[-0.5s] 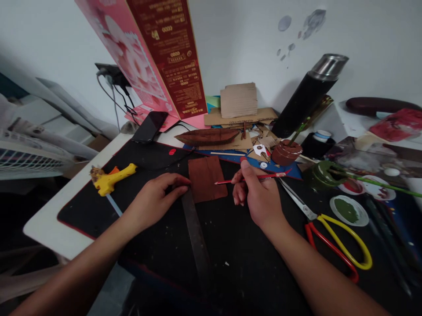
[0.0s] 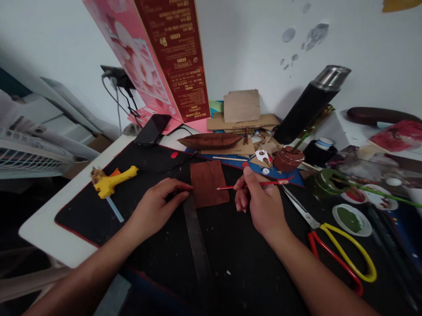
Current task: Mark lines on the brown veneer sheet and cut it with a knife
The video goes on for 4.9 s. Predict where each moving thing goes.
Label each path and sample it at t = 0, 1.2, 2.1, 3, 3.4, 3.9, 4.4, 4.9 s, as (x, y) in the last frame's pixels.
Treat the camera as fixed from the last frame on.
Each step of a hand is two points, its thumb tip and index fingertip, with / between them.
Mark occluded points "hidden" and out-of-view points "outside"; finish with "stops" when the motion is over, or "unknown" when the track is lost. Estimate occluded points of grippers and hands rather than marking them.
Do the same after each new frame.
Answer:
red pencil: (253, 185) (250, 186) (246, 187) stops
clear plastic ruler: (197, 239) (206, 247) (205, 241) stops
left hand: (188, 191)/(191, 189) (194, 250)/(213, 245) (193, 239)/(206, 225) (194, 236)/(204, 219) stops
right hand: (244, 164)/(238, 189) (238, 166)/(232, 192) (233, 169)/(228, 192) stops

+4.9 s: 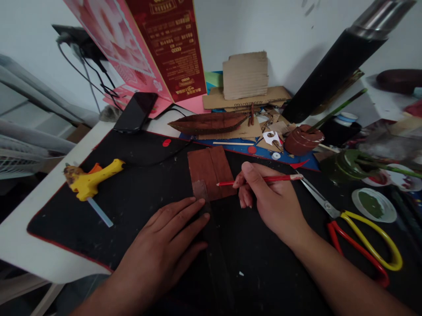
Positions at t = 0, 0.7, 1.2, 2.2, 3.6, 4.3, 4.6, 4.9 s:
red pencil: (260, 180) (248, 189) (247, 190) (248, 191) (248, 189) (247, 189) (246, 189) (252, 185)
right hand: (240, 160)/(236, 188) (228, 174)/(222, 197) (226, 175)/(221, 198) (227, 175)/(224, 200) (227, 173)/(223, 198) (226, 173)/(222, 198) (225, 175)/(223, 200) (233, 167)/(228, 194)

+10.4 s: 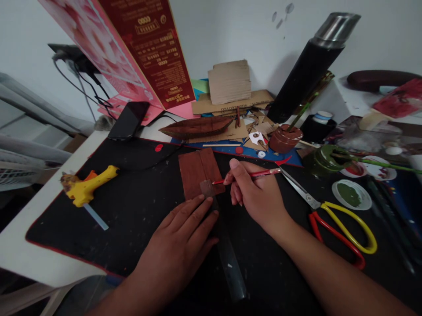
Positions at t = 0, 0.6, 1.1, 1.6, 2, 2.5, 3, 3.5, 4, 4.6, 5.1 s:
clear plastic ruler: (222, 237) (221, 236) (221, 236) (221, 237) (221, 237) (221, 237) (222, 238) (222, 237) (222, 237) (222, 237) (222, 251)
right hand: (229, 158)/(227, 184) (229, 159)/(226, 184) (229, 160)/(227, 185) (227, 160)/(228, 186) (227, 159)/(226, 184) (227, 158)/(226, 184) (228, 158)/(226, 184) (227, 159)/(227, 184) (231, 157)/(228, 183) (229, 159)/(226, 184) (237, 153)/(232, 181)

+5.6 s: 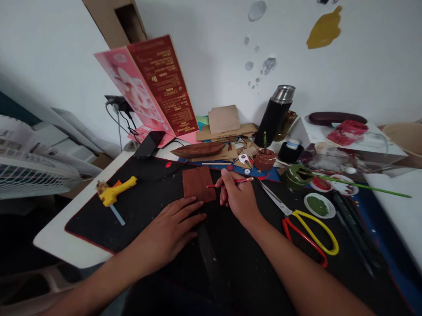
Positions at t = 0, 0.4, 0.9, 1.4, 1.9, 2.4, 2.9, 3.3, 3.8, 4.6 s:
red pencil: (230, 183) (228, 184) (229, 183) (232, 186) (223, 187) (244, 175) (230, 181) (223, 184) stops
clear plastic ruler: (208, 252) (208, 250) (211, 238) (208, 221) (197, 215) (202, 208) (199, 201) (193, 201) stops
brown veneer sheet: (198, 184) (198, 184) (198, 184) (198, 184) (192, 186) stops
left hand: (193, 229)/(206, 217) (187, 228)/(196, 215) (184, 229)/(181, 227) (175, 219)/(175, 222) (168, 220)/(171, 216) (174, 212)/(173, 216) (176, 214)/(181, 207) (179, 224)/(186, 210) (181, 224)/(188, 208) (181, 225)/(189, 207)
right hand: (221, 166)/(217, 187) (220, 168)/(215, 187) (220, 167)/(215, 186) (218, 174)/(217, 184) (207, 182)/(204, 186) (232, 160)/(225, 170) (220, 170)/(215, 181) (213, 174)/(209, 186) stops

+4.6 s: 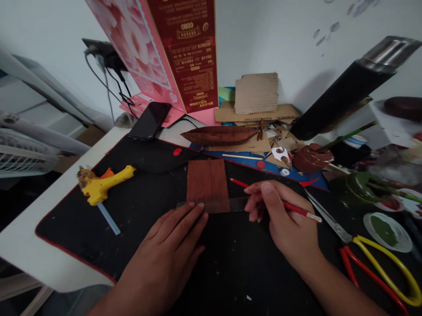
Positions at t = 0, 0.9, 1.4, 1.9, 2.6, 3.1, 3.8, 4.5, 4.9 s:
red pencil: (275, 199) (274, 195) (272, 193) (272, 193) (271, 194) (256, 198) (254, 201) (252, 201) (246, 196)
right hand: (261, 180)/(245, 193) (259, 177)/(244, 191) (259, 174)/(244, 189) (258, 175)/(245, 190) (256, 180)/(242, 190) (237, 186)/(226, 193) (235, 189)/(225, 199) (230, 192)/(224, 195) (228, 184)/(220, 200)

